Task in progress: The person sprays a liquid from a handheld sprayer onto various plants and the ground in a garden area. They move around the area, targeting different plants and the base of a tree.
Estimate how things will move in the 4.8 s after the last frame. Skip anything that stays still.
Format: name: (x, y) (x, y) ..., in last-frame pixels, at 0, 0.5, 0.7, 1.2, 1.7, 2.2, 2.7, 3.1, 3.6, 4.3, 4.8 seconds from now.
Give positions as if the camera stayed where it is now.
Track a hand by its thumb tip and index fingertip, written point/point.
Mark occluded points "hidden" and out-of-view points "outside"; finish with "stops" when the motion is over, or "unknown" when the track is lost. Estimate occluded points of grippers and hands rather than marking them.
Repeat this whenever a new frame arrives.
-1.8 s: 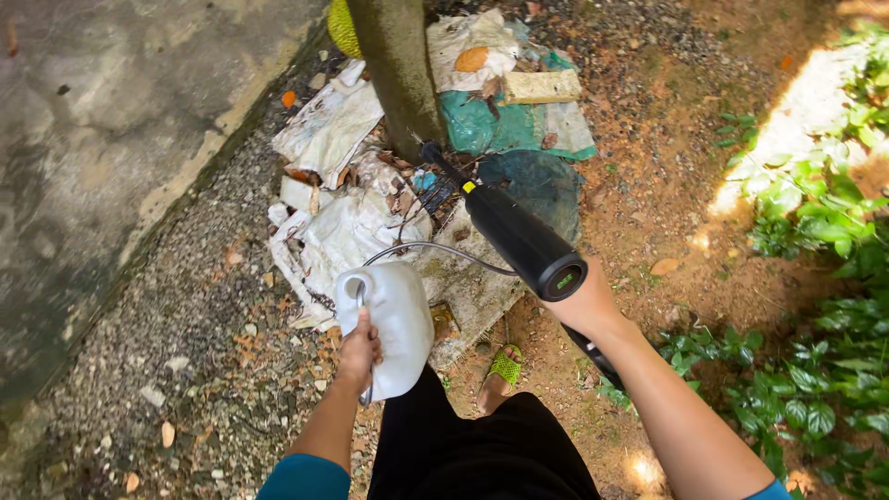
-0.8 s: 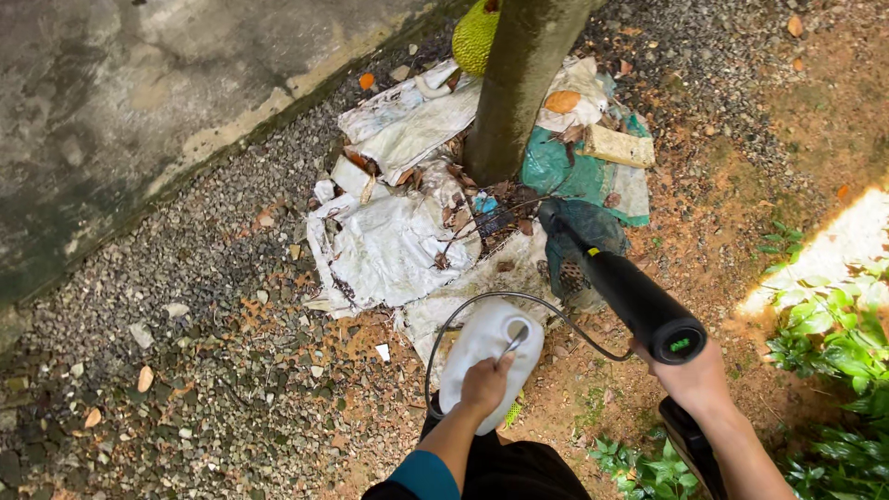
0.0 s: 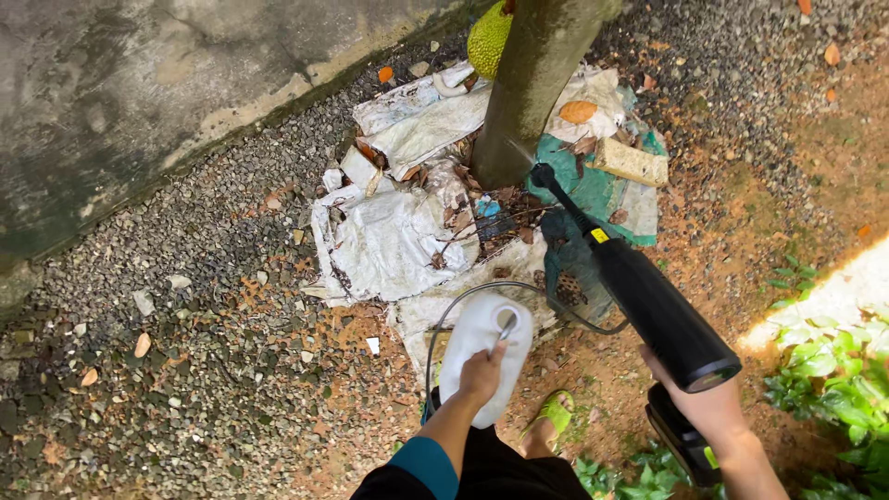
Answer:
black cordless sprayer gun: (658, 308) (708, 322) (718, 318) (731, 332) (685, 298) (652, 271) (679, 277) (737, 284) (778, 305) (773, 295) (720, 274)
white plastic jug: (486, 354) (517, 365) (532, 371) (543, 374) (517, 361) (491, 349) (506, 346) (554, 363) (601, 376) (609, 371) (593, 355)
grey hose with ribbed translucent sleeve: (493, 283) (522, 284) (541, 293) (555, 296) (523, 285) (499, 274) (514, 276) (564, 290) (607, 305) (603, 301) (581, 290)
left hand: (508, 338)/(497, 363) (519, 356)/(530, 372) (534, 353)/(539, 385) (545, 354)/(549, 386) (519, 341)/(530, 365) (481, 306)/(494, 350) (503, 309)/(513, 357) (553, 330)/(559, 369) (612, 376)/(607, 381) (610, 342)/(612, 373) (592, 328)/(598, 355)
right hand: (642, 358)/(659, 334) (703, 367)/(710, 348) (714, 368)/(724, 353) (723, 384)/(743, 364) (682, 341)/(694, 320) (661, 313)/(675, 304) (684, 318)/(695, 303) (744, 324)/(753, 305) (791, 346)/(795, 324) (787, 347)/(793, 330) (739, 323)/(747, 304)

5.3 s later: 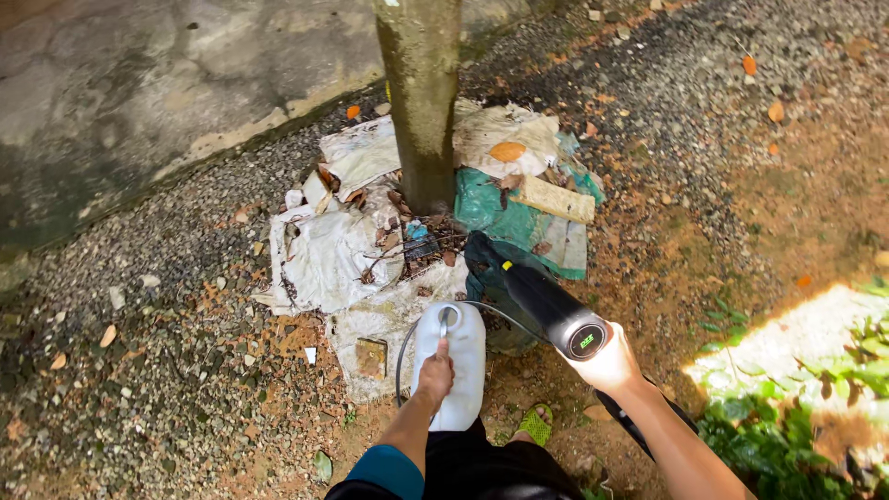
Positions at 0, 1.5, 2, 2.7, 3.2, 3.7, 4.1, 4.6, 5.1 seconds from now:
black cordless sprayer gun: (553, 308) (557, 318) (533, 308) (568, 288) (622, 270) (603, 256) (579, 243) (581, 241) (620, 242)
white plastic jug: (450, 361) (443, 366) (430, 357) (438, 352) (487, 354) (498, 340) (493, 348) (492, 342) (541, 324)
grey hose with ribbed translucent sleeve: (465, 301) (466, 310) (458, 299) (451, 290) (504, 281) (496, 269) (475, 273) (462, 279) (507, 270)
left hand: (443, 332)/(456, 364) (438, 336)/(448, 368) (425, 326)/(443, 358) (429, 323)/(446, 354) (450, 336)/(472, 365) (475, 340)/(496, 366) (471, 350)/(497, 371) (481, 340)/(505, 363) (541, 315)/(553, 345)
right hand: (559, 345)/(569, 336) (561, 360)/(576, 350) (541, 348)/(555, 341) (577, 330)/(588, 317) (647, 312)/(650, 284) (635, 289)/(627, 265) (611, 275)/(608, 250) (611, 275)/(615, 242) (645, 278)/(651, 259)

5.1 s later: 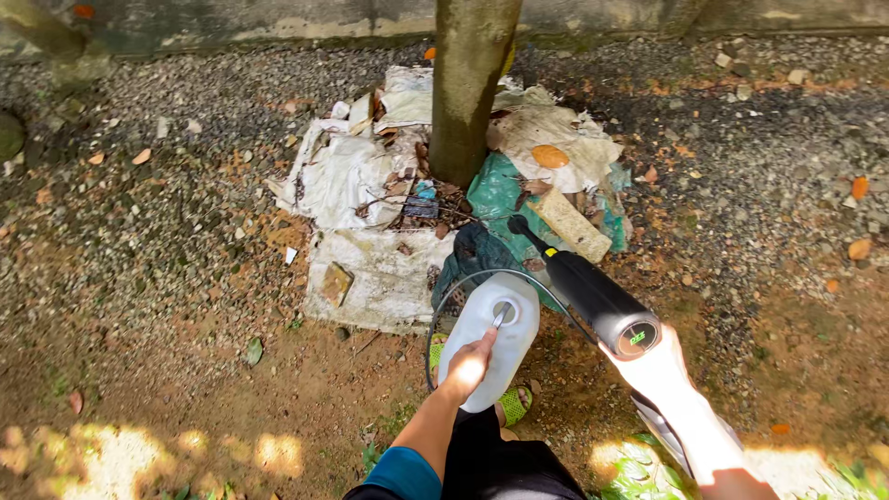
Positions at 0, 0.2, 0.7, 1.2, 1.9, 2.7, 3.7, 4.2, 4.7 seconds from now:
black cordless sprayer gun: (600, 301) (617, 309) (644, 329) (627, 384) (562, 476) (559, 477) (572, 451) (564, 458) (561, 462)
white plastic jug: (489, 337) (497, 341) (494, 338) (524, 364) (518, 415) (515, 413) stops
grey hose with ribbed translucent sleeve: (483, 272) (496, 276) (516, 272) (513, 315) (536, 370) (523, 369) (498, 373) (508, 372) (496, 376)
left hand: (491, 329)/(489, 362) (502, 328)/(497, 362) (502, 320)/(498, 353) (543, 343)/(531, 373) (530, 420)/(505, 434) (506, 424)/(494, 418) (524, 440)/(525, 435) (523, 424)/(532, 422) (502, 471)/(510, 466)
right hand: (603, 347)/(621, 332) (616, 353)/(625, 334) (631, 381)/(644, 363) (604, 429)/(619, 422) (531, 478)/(534, 487) (524, 466)/(527, 471) (531, 444)/(545, 450) (526, 446)/(536, 451) (518, 449)/(521, 455)

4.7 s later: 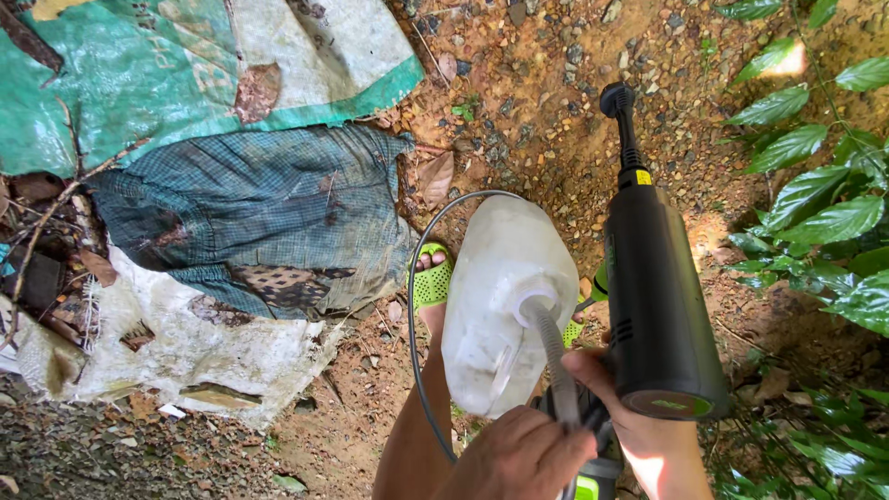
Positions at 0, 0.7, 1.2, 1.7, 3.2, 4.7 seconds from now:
black cordless sprayer gun: (657, 294) (666, 306) (676, 302) (623, 282) (607, 278) (632, 333)
grey hose with ribbed translucent sleeve: (413, 319) (405, 341) (396, 347) (404, 366) (353, 340) (357, 384)
left hand: (578, 471)/(580, 453) (585, 454)/(552, 439) (521, 460)/(514, 419) (560, 437)/(540, 444) (539, 427)/(531, 431) (559, 479)/(519, 485)
right hand: (570, 363)/(585, 356) (579, 378)/(611, 360) (587, 359)/(620, 348) (561, 344)/(584, 329) (540, 334)/(567, 341) (553, 391)/(578, 383)

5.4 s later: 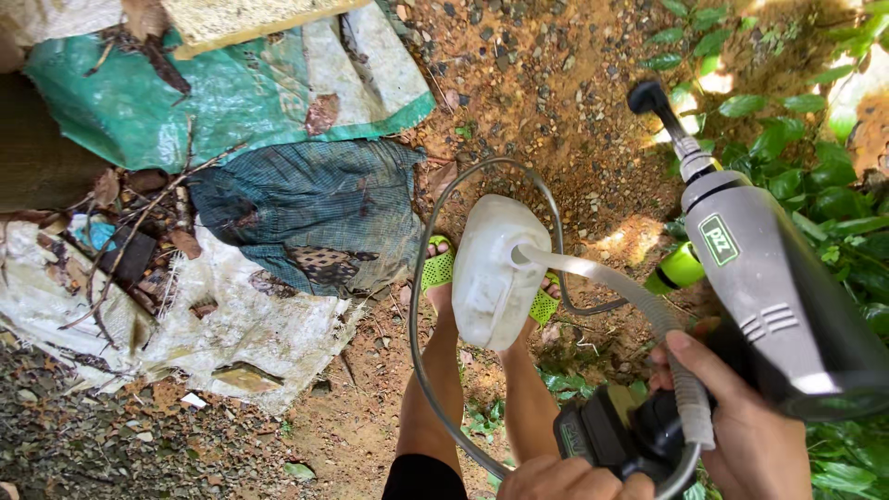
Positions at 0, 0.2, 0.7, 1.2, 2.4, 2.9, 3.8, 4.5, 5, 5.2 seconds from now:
black cordless sprayer gun: (771, 285) (733, 280) (652, 248) (592, 252) (596, 267) (611, 266) (591, 274) (588, 251) (613, 281) (597, 276)
grey hose with ribbed translucent sleeve: (417, 354) (397, 370) (409, 319) (390, 356) (383, 341) (416, 329) (387, 355) (410, 286) (418, 317) (411, 323)
left hand: (623, 498)/(617, 490) (624, 439)/(588, 420) (524, 402)/(515, 378) (525, 372)/(503, 364) (505, 370)/(504, 375) (541, 379)/(528, 337) (503, 392)/(495, 405) (502, 348)/(506, 338) (501, 383)/(514, 391) (522, 389)/(523, 384)
right hand: (679, 346)/(689, 332) (642, 335)/(661, 331) (584, 293)/(606, 281) (542, 302)/(559, 297) (538, 307)/(552, 304) (554, 300)/(569, 297) (534, 316)/(547, 309) (542, 302)/(549, 304) (558, 311)/(567, 309) (536, 311)/(550, 309)

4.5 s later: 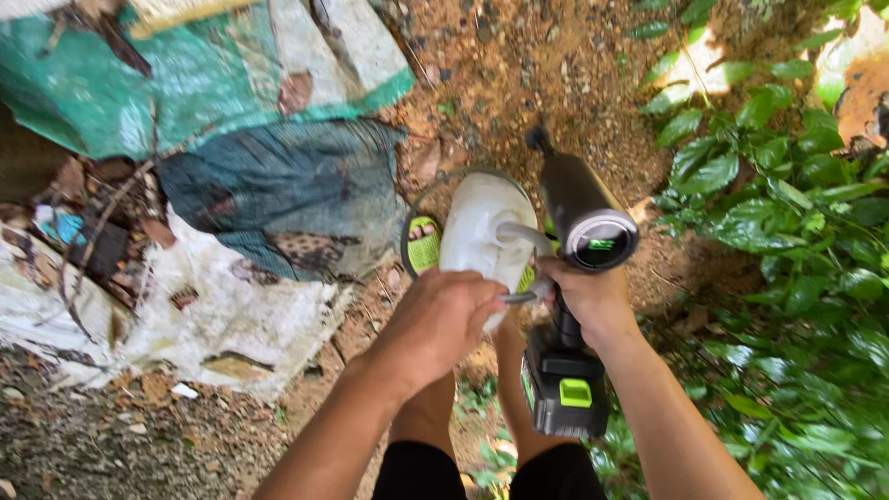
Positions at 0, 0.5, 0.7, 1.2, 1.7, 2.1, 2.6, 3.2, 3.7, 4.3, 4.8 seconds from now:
black cordless sprayer gun: (585, 208) (611, 237) (595, 232) (614, 261) (626, 264) (604, 278) (654, 237) (665, 232) (588, 217) (600, 235) (583, 234)
grey hose with ribbed translucent sleeve: (404, 247) (413, 279) (407, 286) (409, 307) (415, 333) (389, 317) (396, 238) (376, 222) (540, 349) (507, 360) (499, 373)
left hand: (501, 306)/(504, 297) (501, 341)/(515, 349) (522, 346)/(524, 342) (551, 362)/(525, 378) (563, 408)/(522, 331) (521, 389)/(499, 383) (346, 312)/(373, 302) (318, 293)/(335, 277) (532, 377)/(528, 337) (463, 391)/(429, 374) (408, 381)/(411, 373)
right hand: (539, 263)/(546, 265) (556, 270)/(564, 268) (533, 271)/(547, 268) (549, 304)/(565, 303) (562, 303)/(578, 305) (542, 313)/(551, 317) (591, 268)/(591, 266) (600, 257)/(605, 248) (533, 260)/(546, 251) (555, 288)/(573, 269) (543, 283)/(558, 266)

